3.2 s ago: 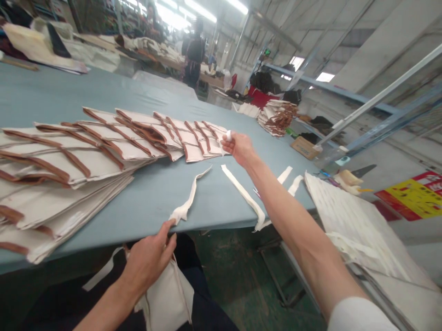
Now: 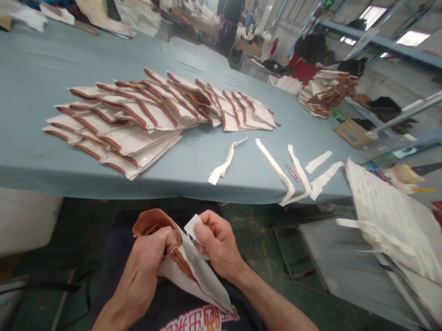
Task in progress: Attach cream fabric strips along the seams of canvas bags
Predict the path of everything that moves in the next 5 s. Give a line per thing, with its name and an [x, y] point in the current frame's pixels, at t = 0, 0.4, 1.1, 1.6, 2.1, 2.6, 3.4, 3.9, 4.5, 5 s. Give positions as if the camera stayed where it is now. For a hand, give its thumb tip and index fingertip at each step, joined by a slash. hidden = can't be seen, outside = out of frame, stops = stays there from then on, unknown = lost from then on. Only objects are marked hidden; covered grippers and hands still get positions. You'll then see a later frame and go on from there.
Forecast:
canvas bag with brown trim: [182, 261] [172, 254] [174, 242] [174, 245] [169, 242] [164, 226] [162, 228] [151, 233] [167, 246] [174, 247]
cream fabric strip: [194, 229] [190, 245] [191, 229] [187, 230] [183, 225] [183, 224] [183, 228] [182, 241] [185, 258] [187, 257]
right hand: [195, 223]/[196, 235] [189, 239]/[198, 253] [191, 223]/[195, 234] [187, 216]/[190, 226] [180, 213]/[185, 220] [182, 214]/[186, 220] [173, 224]/[184, 226] [167, 232]/[184, 232] [167, 229]/[178, 238] [185, 214]/[197, 233]

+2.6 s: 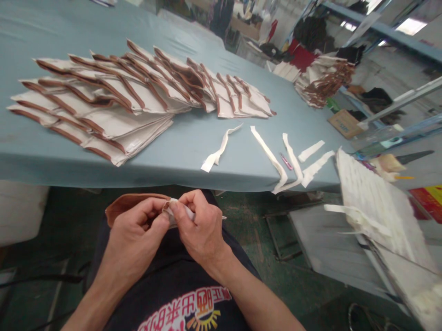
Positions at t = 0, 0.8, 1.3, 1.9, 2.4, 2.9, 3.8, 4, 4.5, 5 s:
canvas bag with brown trim: [155, 213] [153, 215] [142, 220] [160, 234] [169, 237] [165, 259] [175, 267] [183, 268] [179, 274] [183, 254]
cream fabric strip: [174, 210] [174, 213] [172, 225] [176, 242] [177, 240] [184, 281] [168, 277] [172, 277] [174, 260] [195, 262]
left hand: [170, 210]/[172, 214] [168, 214]/[167, 221] [164, 222]/[167, 224] [153, 222]/[162, 234] [160, 224]/[165, 240] [152, 238]/[161, 242] [150, 236]/[171, 240] [153, 241]/[179, 244] [155, 232]/[172, 229] [163, 229]/[174, 235]
right hand: [172, 199]/[177, 206] [163, 210]/[174, 212] [155, 216]/[174, 217] [155, 213]/[168, 223] [173, 197]/[187, 217] [144, 261]/[161, 226] [150, 252]/[181, 242] [157, 260]/[183, 243] [156, 222]/[179, 233] [175, 239]/[199, 237]

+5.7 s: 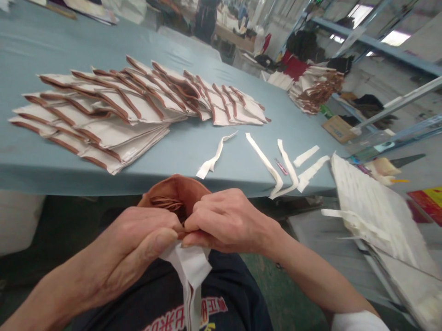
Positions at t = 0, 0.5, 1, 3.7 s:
canvas bag with brown trim: [183, 253] [173, 268] [169, 276] hidden
cream fabric strip: [194, 265] [182, 273] [171, 286] hidden
right hand: [179, 250]/[192, 235] [183, 238]/[190, 246] [169, 254]/[179, 257] unknown

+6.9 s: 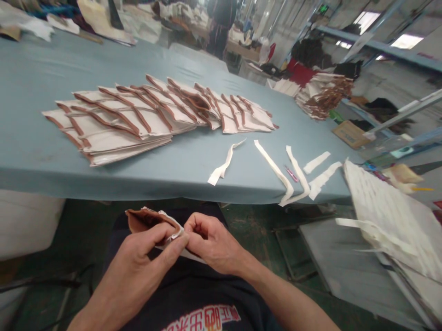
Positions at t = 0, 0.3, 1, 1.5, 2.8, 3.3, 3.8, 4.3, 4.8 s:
bundle of cream fabric strips: [226, 164] [226, 164] [226, 164] [226, 164] [226, 164] [228, 159] [234, 154] [237, 155] [239, 156]
canvas bag with brown trim: [164, 232] [167, 239] [161, 256] [172, 255] [202, 240] [203, 233] [208, 213] stops
left hand: [188, 235]/[178, 257] [178, 235]/[177, 253] [173, 232]/[163, 262] [173, 230]/[171, 265] [202, 233]/[202, 247] [198, 212]/[193, 223] [213, 186]/[209, 181] [220, 178]/[214, 178] [220, 177]/[213, 189]
right hand: [177, 238]/[190, 241] [177, 234]/[188, 240] [165, 250]/[176, 248] [198, 260]/[195, 254] [212, 193]/[215, 186] [213, 177]/[214, 181] [228, 160]/[228, 165] [227, 168]/[223, 177] [222, 179]/[219, 185]

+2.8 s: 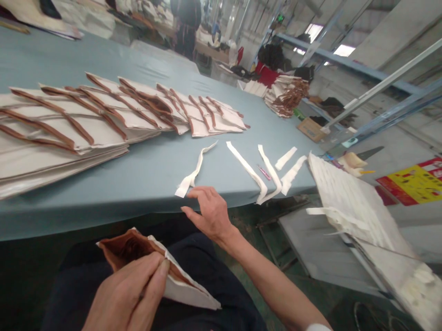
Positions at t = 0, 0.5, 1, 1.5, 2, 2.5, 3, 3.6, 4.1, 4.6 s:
bundle of cream fabric strips: [195, 172] [196, 169] [200, 164] [200, 167] [200, 168] [197, 171] [199, 167] [197, 171] [194, 171] [193, 174]
canvas bag with brown trim: [164, 273] [169, 261] [175, 233] stops
cream fabric strip: hidden hidden hidden hidden hidden [194, 181] [194, 181] [213, 156] [219, 129] [220, 126]
left hand: [163, 266]/[165, 281] [161, 237]/[158, 250] [178, 203]/[176, 196] [186, 191]/[182, 191] [187, 190]/[181, 204] [179, 194]/[176, 205] [182, 197]/[182, 189] [183, 198]/[182, 193] [181, 198]/[182, 195] unknown
right hand: [179, 210]/[183, 200] [182, 189]/[183, 193] [195, 169]/[196, 175] [194, 178]/[192, 188] [191, 191]/[188, 198] [200, 177]/[196, 184] [196, 176]/[196, 182] [223, 139]/[221, 142] [237, 107]/[235, 111] [220, 115]/[219, 122]

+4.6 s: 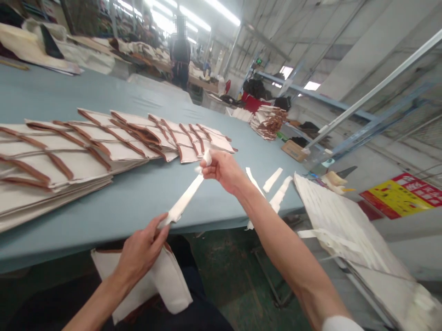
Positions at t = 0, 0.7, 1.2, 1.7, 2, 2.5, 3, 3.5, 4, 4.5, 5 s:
canvas bag with brown trim: [155, 280] [109, 314] outside outside outside outside outside outside outside outside outside
cream fabric strip: [207, 159] outside outside outside outside outside [117, 303] [120, 305] [160, 275] [163, 290] outside
right hand: [207, 149]/[206, 156] [105, 233]/[153, 264] [159, 253]/[170, 269] [175, 277]/[179, 266] outside outside [120, 304]/[114, 312] [114, 299]/[126, 303] [163, 250]/[168, 260] [165, 269]/[168, 281] outside

